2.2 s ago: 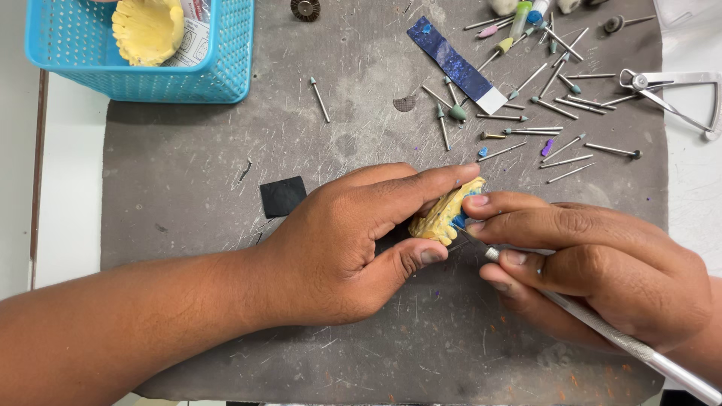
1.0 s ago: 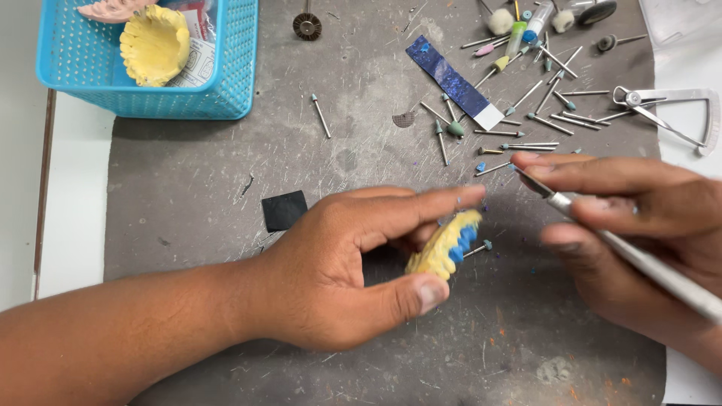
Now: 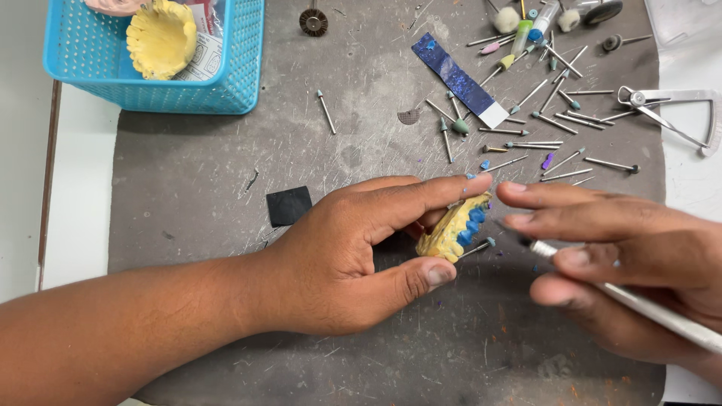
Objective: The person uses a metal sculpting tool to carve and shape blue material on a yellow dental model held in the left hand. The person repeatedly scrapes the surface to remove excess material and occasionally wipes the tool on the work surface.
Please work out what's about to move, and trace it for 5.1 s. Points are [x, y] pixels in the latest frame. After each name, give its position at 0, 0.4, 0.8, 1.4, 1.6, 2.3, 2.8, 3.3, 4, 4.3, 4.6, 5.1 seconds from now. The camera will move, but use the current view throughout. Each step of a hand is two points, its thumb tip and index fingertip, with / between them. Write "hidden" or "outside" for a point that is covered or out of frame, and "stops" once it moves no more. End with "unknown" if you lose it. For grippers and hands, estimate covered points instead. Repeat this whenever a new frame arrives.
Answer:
yellow dental model with blue wax teeth: [456, 229] [459, 227] [457, 228] [452, 233] [452, 236] [451, 243] [452, 240] [451, 234] [448, 238] [443, 228] [454, 221] [466, 221]
metal sculpting knife: [615, 292] [590, 312] [583, 329] [567, 335] [567, 335] [585, 331] [585, 334] [570, 333] [594, 282] [625, 239] [640, 218] [655, 235]
left hand: [451, 277]/[492, 170] [443, 273]/[483, 182] [449, 274]/[483, 184] [448, 276]/[482, 190] [449, 279]/[481, 193] [447, 286]/[484, 200] [445, 284]/[484, 198] [450, 279]/[480, 191] [446, 282]/[472, 194] [435, 258]/[463, 190] [436, 229]/[457, 203] [437, 235]/[457, 201]
right hand: [541, 294]/[553, 251] [529, 281]/[537, 264] [505, 296]/[514, 270] [493, 294]/[520, 281] [495, 294]/[522, 285] [494, 303]/[506, 285] [508, 303]/[540, 290] [492, 286]/[533, 281] [526, 266]/[550, 263] [566, 222]/[579, 205] [551, 219]/[572, 205] [593, 205]/[600, 184]

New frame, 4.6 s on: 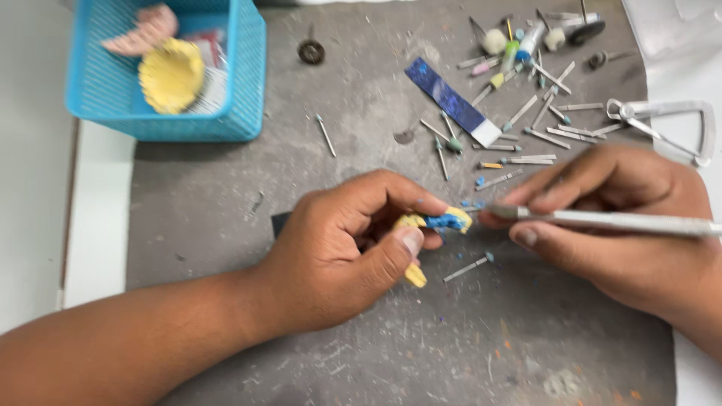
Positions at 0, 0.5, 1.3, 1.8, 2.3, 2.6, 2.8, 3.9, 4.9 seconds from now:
yellow dental model with blue wax teeth: [434, 229] [445, 228] [440, 242] [420, 214] [400, 229] [396, 231] [413, 226] [448, 258] [452, 251]
metal sculpting knife: [609, 220] [618, 233] [597, 229] [592, 249] [592, 227] [578, 230] [575, 233] [556, 271] [550, 278]
left hand: [417, 236]/[438, 214] [419, 241]/[437, 211] [445, 312]/[454, 195] [409, 244]/[446, 168] [389, 252]/[423, 202] [392, 236]/[420, 201] [390, 232]/[429, 179] [469, 307]/[419, 248] [454, 274]/[464, 261]
right hand: [531, 226]/[548, 212] [561, 209]/[565, 191] [546, 228]/[550, 190] [529, 225]/[533, 208] [528, 208]/[529, 190] [520, 213]/[525, 194] [519, 217]/[521, 197] [489, 292]/[491, 235] [491, 278]/[492, 244]

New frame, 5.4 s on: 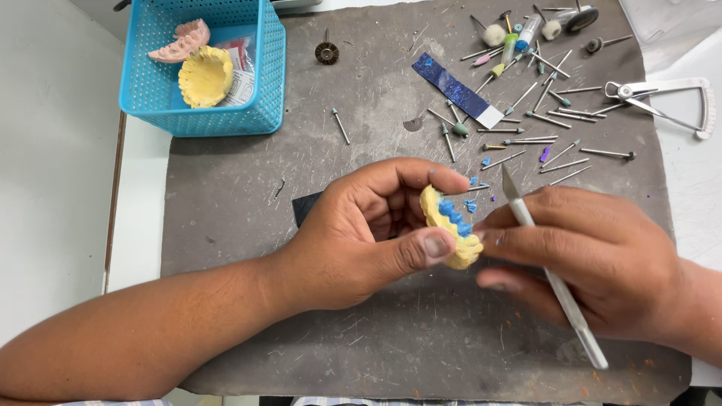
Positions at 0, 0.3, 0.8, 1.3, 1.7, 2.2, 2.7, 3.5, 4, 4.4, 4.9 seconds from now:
yellow dental model with blue wax teeth: [451, 227] [451, 219] [450, 227] [447, 243] [440, 250] [440, 252] [440, 255] [438, 255] [437, 257] [438, 256] [431, 257]
metal sculpting knife: [552, 273] [627, 262] [597, 267] [594, 313] [595, 315] [588, 317] [566, 311] [551, 307] [566, 297] [585, 318] [574, 317]
left hand: [443, 239]/[462, 190] [439, 236]/[457, 189] [433, 235]/[462, 192] [432, 241]/[470, 185] [427, 242]/[474, 191] [430, 245]/[475, 195] [430, 253]/[474, 197] [433, 255]/[471, 198] [429, 251]/[469, 202] [430, 247]/[471, 204] [424, 245]/[468, 201]
right hand: [488, 284]/[494, 240] [581, 261]/[562, 167] [541, 254]/[545, 220] [535, 287]/[508, 269] [537, 285]/[501, 271] [529, 297]/[491, 271] [498, 294]/[498, 279] [488, 294]/[493, 279] [522, 286]/[509, 254] [523, 292]/[484, 290] [516, 292]/[483, 289]

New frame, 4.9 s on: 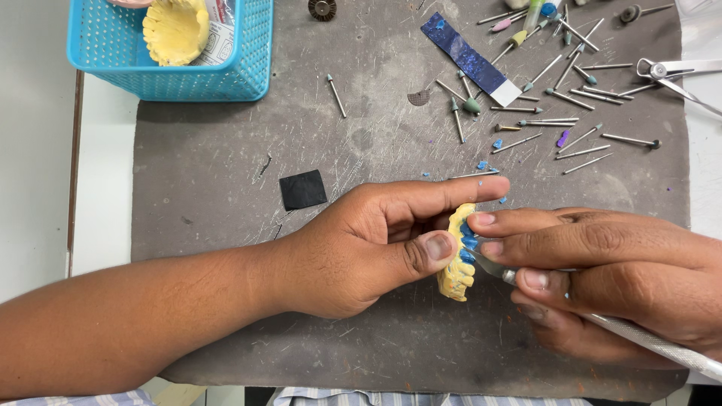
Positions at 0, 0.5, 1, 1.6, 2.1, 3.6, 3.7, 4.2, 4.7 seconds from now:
yellow dental model with blue wax teeth: [459, 253] [458, 254] [456, 253] [449, 253] [449, 254] [463, 197] [461, 197] [458, 206] [451, 199]
metal sculpting knife: [598, 318] [594, 318] [595, 305] [590, 319] [594, 305] [644, 216] [646, 223] [578, 312] [569, 305]
left hand: [457, 242]/[504, 189] [458, 242]/[503, 191] [454, 238]/[502, 196] [447, 235]/[497, 196] [450, 232]/[498, 193] [461, 225]/[463, 177] [458, 229]/[450, 189] [459, 243]/[457, 202] [448, 230]/[454, 184]
right hand: [534, 287]/[497, 281] [535, 287]/[526, 274] [534, 286]/[525, 268] [527, 286]/[494, 272] [529, 287]/[482, 268] [601, 212]/[603, 190] [600, 219]/[604, 195] [513, 300]/[495, 259] [530, 287]/[505, 253]

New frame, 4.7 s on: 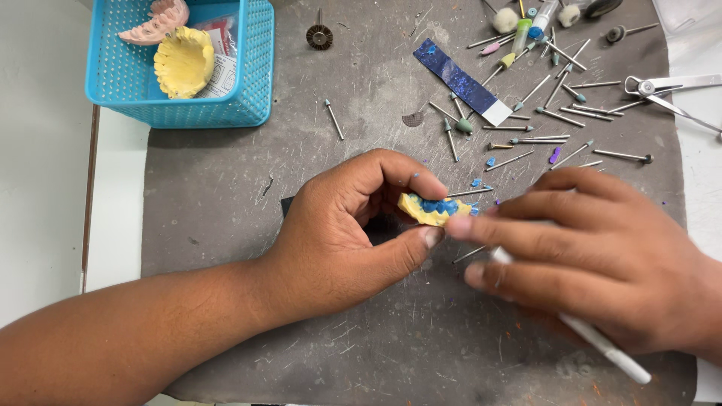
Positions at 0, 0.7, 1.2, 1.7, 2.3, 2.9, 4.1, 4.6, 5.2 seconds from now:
yellow dental model with blue wax teeth: [434, 210] [445, 206] [448, 215] [452, 220] [450, 219] [439, 215] [402, 222] [398, 219] [404, 220]
metal sculpting knife: [553, 307] [629, 234] [599, 262] [595, 271] [625, 219] [686, 209] outside [598, 175] [587, 149]
left hand: [433, 239]/[436, 196] [431, 243]/[440, 211] [438, 237]/[455, 206] [438, 238]/[464, 213] [433, 243]/[456, 212] [433, 238]/[443, 201] [417, 252]/[419, 205] [409, 246]/[410, 207] [412, 248]/[414, 209]
right hand: [518, 291]/[488, 259] [568, 222]/[546, 193] [533, 249]/[533, 212] [519, 270]/[531, 242] [568, 212]/[580, 205] [620, 193]/[616, 196] [690, 206]/[632, 239] [612, 203]/[581, 184] [598, 176]/[594, 134]

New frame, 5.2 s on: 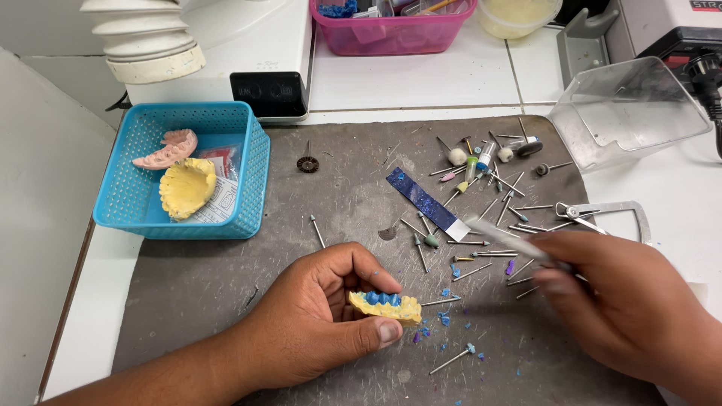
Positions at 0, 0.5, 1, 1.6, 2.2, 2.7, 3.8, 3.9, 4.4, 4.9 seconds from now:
yellow dental model with blue wax teeth: [386, 306] [388, 309] [387, 311] [387, 300] [389, 401] outside outside outside outside outside
metal sculpting knife: [530, 250] [484, 267] [661, 267] [584, 218] [579, 311] outside [636, 395] [635, 388] outside hidden
left hand: [393, 331]/[394, 296] [395, 334]/[396, 297] [393, 338]/[394, 300] [392, 324]/[397, 287] outside/[393, 387] outside outside outside outside outside
right hand: [542, 272]/[533, 239] [517, 295]/[497, 250] [577, 264]/[558, 223] [547, 234]/[526, 238] [553, 342]/[582, 317] outside [632, 394]/[629, 384] [626, 386]/[622, 376] outside unknown

